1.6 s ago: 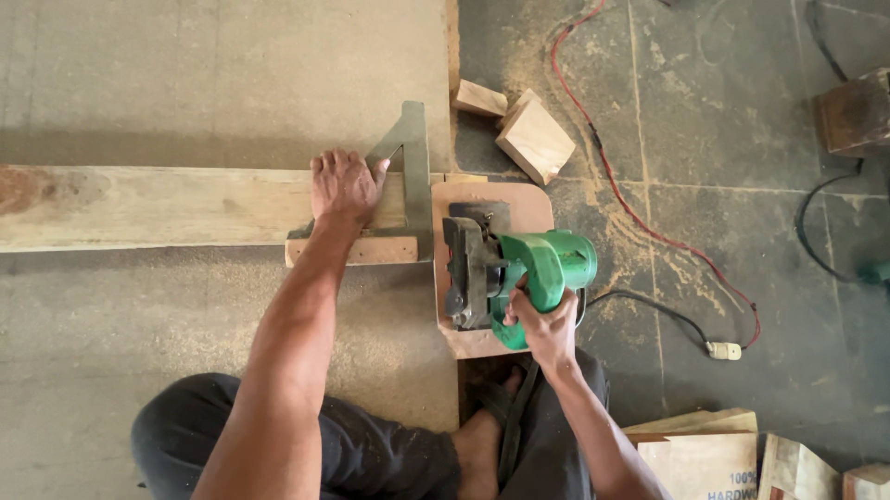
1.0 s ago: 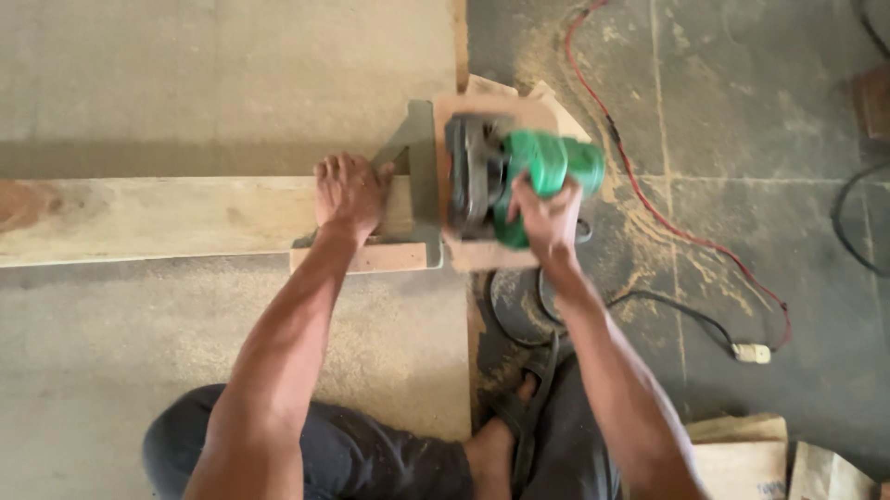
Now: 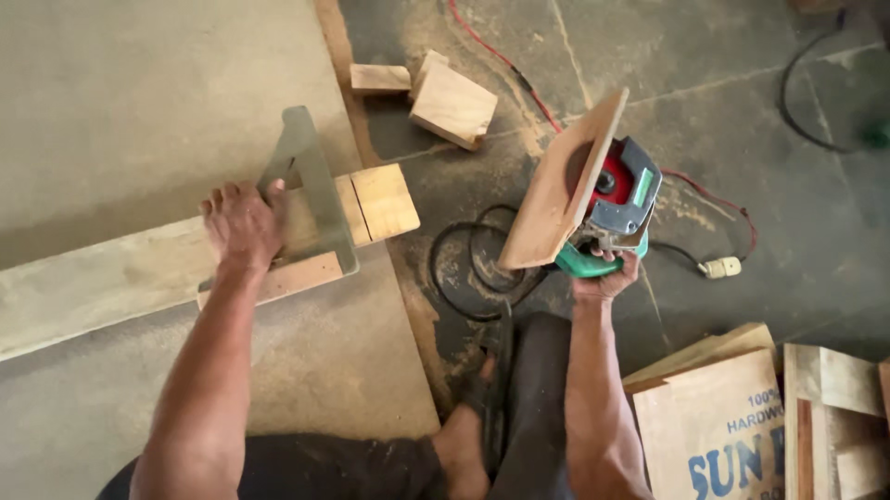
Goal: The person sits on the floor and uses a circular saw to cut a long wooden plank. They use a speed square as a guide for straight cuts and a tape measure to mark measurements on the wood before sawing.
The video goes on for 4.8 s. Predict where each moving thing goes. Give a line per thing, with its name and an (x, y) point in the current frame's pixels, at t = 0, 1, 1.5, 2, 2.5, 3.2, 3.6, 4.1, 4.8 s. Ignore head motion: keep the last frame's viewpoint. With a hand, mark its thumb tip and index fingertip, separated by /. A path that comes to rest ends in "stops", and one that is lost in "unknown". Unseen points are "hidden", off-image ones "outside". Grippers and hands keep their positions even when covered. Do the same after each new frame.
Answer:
speed square with wooden fence: (303, 215) (332, 271) (288, 293) (319, 264) (319, 222) (314, 221) (315, 222) (318, 220) (324, 216)
long wooden plank: (174, 264) (143, 324) (68, 344) (102, 271) (165, 256) (168, 258) (162, 257) (154, 257) (143, 255)
left hand: (280, 183)/(251, 189) (315, 237)/(283, 239) (259, 302)/(233, 299) (311, 245)/(285, 238) (308, 189)/(287, 187) (300, 192)/(277, 189) (302, 189)/(279, 190) (306, 183)/(282, 182) (309, 178)/(289, 178)
right hand: (635, 240)/(629, 242) (444, 304)/(416, 276) (426, 216)/(432, 180) (381, 199)/(424, 178) (364, 227)/(414, 167) (363, 240)/(409, 172) (364, 238)/(405, 174) (362, 229)/(413, 169) (349, 242)/(372, 165)

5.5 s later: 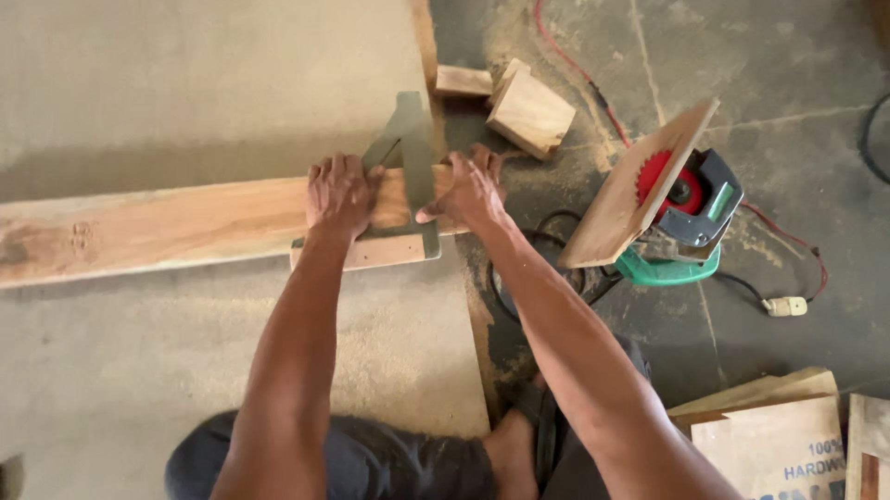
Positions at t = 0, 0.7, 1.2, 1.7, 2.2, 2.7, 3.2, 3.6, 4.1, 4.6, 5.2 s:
green circular saw: (663, 199) (663, 199) (660, 202) (609, 227) (532, 265) (524, 257) (543, 253) (579, 270) (536, 274) (529, 254) (525, 235)
long wooden plank: (229, 222) (242, 217) (255, 217) (225, 219) (228, 218) (229, 218) (239, 217) (251, 219) (240, 221) stops
left hand: (379, 168)/(357, 169) (375, 164)/(349, 164) (377, 161)/(351, 162) (384, 161)/(358, 160) (385, 159)/(356, 157) (385, 157)/(355, 156) (382, 157)/(348, 152) (379, 163)/(349, 161) (385, 160)/(351, 157) (387, 159)/(354, 156) (389, 159)/(359, 155)
right hand: (419, 227)/(447, 160) (599, 296)/(603, 286) (703, 254)/(690, 234) (641, 240)/(648, 216) (553, 292)/(552, 280) (538, 288)/(538, 278) (567, 276)/(569, 262) (590, 296)/(590, 280) (547, 303)/(545, 290) (543, 287)/(540, 283) (541, 260)/(537, 260)

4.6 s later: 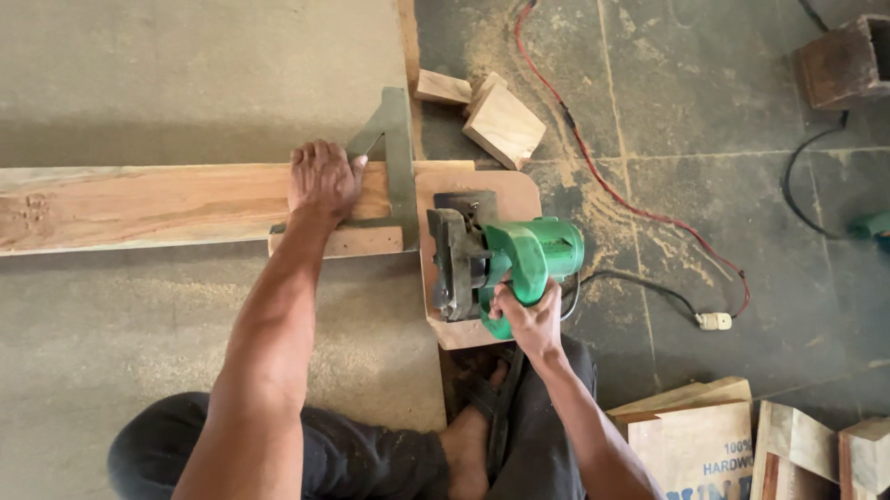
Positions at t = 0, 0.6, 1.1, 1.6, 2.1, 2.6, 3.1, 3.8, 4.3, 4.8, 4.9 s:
green circular saw: (494, 258) (490, 241) (486, 219) (485, 200) (483, 181) (481, 145) (504, 108) (620, 220) (606, 219) stops
speed square with wooden fence: (378, 189) (378, 188) (381, 188) (382, 184) (383, 182) (384, 182) (381, 183) (366, 185) (362, 188) (358, 225) (358, 222)
long wooden plank: (209, 203) (207, 202) (201, 200) (195, 200) (199, 201) (195, 202) (196, 202) (227, 209) (229, 206) (204, 226) (211, 227)
left hand: (364, 158)/(332, 151) (366, 157)/(336, 151) (369, 155)/(341, 152) (371, 153)/(343, 148) (373, 155)/(345, 151) (373, 156)/(348, 156) (369, 154)/(340, 149) (340, 160)/(314, 159) (337, 163)/(311, 163) (334, 198)/(310, 193) (334, 197)/(310, 194)
right hand: (504, 290)/(501, 286) (505, 265)/(501, 265) (506, 240)/(503, 242) (504, 217)/(501, 220) (502, 196)/(500, 195) (502, 148)/(498, 136) (538, 135)/(543, 118) (646, 271)/(638, 260) (631, 265)/(618, 256) (389, 266)/(418, 236) (390, 254)/(414, 228)

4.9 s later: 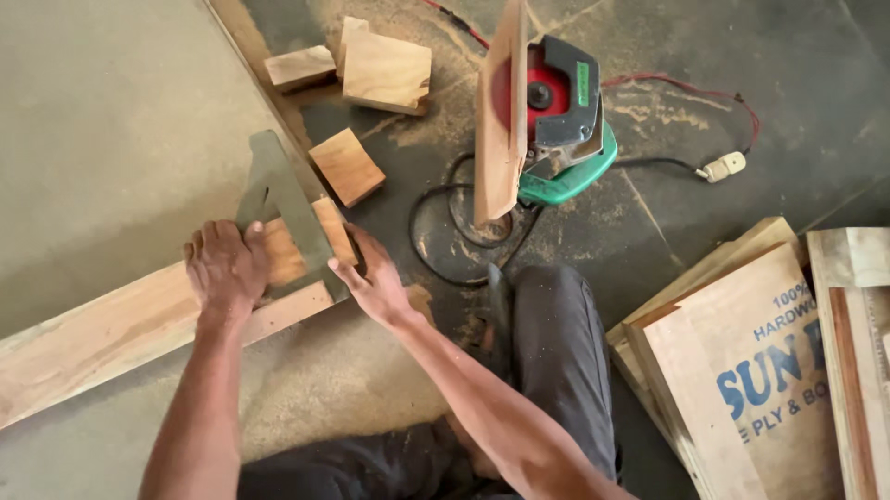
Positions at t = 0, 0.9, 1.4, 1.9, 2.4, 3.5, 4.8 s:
speed square with wooden fence: (286, 243) (291, 241) (298, 239) (296, 238) (297, 236) (292, 239) (343, 255)
long wooden plank: (160, 311) (148, 317) (157, 312) (151, 312) (156, 307) (119, 307) (119, 307)
left hand: (259, 226)/(238, 234) (265, 223)/(247, 232) (275, 215)/(257, 223) (279, 213)/(257, 218) (279, 208)/(259, 216) (208, 264)/(224, 265) (285, 326)/(212, 319)
right hand: (331, 261)/(349, 220) (331, 196)/(324, 177) (332, 189)/(334, 185) (365, 220)/(366, 219) (358, 200)/(351, 183) (404, 272)/(390, 243) (417, 248)/(395, 229)

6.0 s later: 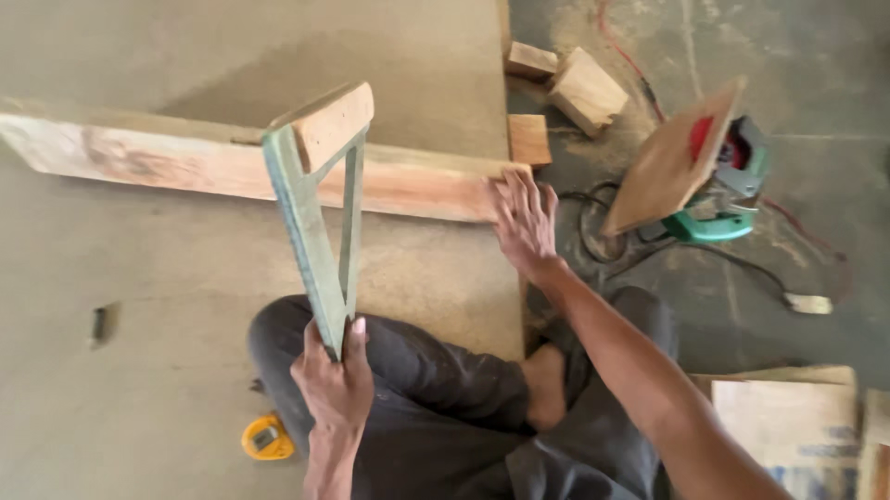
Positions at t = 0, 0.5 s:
speed square with wooden fence: (323, 201) (349, 238)
left hand: (354, 323)/(340, 316) (341, 343)/(328, 325)
right hand: (496, 223)/(488, 180) (489, 251)/(480, 227)

